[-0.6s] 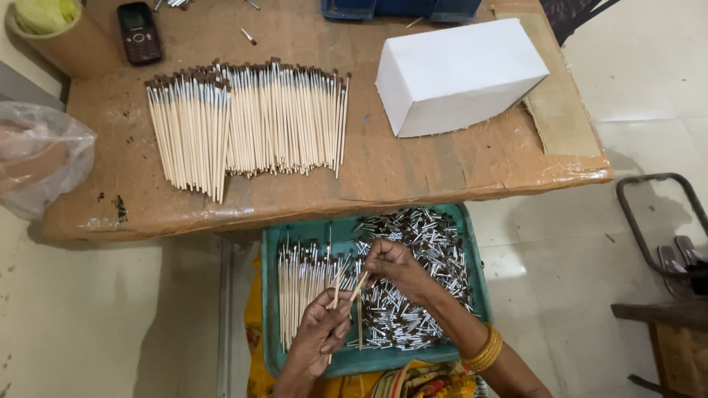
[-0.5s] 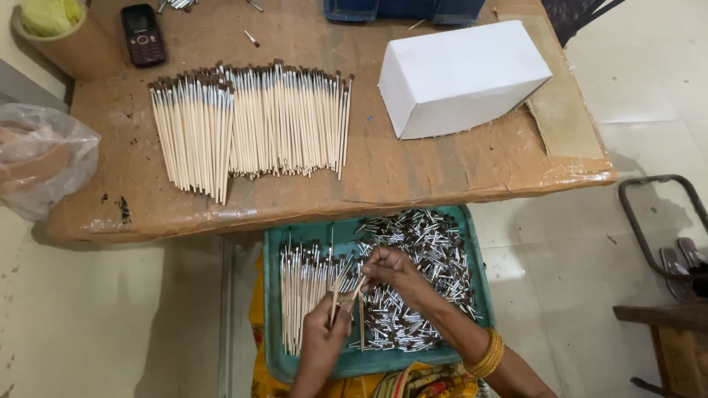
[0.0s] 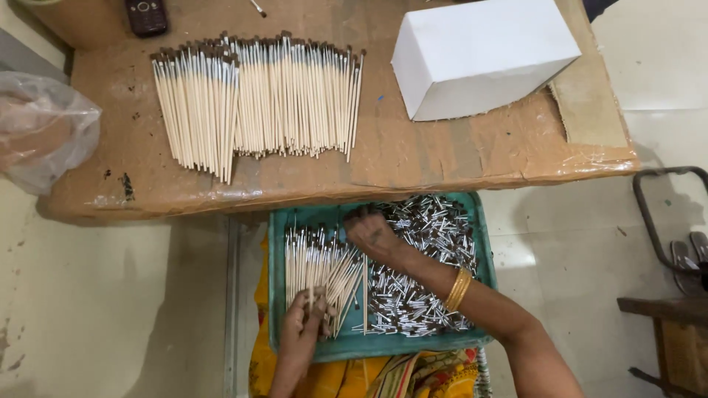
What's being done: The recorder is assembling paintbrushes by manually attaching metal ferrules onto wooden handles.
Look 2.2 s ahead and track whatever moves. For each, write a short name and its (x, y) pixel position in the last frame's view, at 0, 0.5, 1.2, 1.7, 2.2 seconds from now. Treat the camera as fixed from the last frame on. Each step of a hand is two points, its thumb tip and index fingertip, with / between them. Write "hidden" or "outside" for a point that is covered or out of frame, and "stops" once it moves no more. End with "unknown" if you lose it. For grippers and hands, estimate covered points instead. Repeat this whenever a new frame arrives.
thin wooden brush handle: (311, 292) (344, 298) (324, 277) hidden hidden
left hand: (319, 299)/(325, 292) (340, 290)/(355, 286) (322, 291)/(324, 276) (318, 288)/(321, 275) (319, 293)/(310, 274)
right hand: (355, 233)/(357, 230) (370, 244)/(368, 248) (408, 242)/(380, 224) unknown

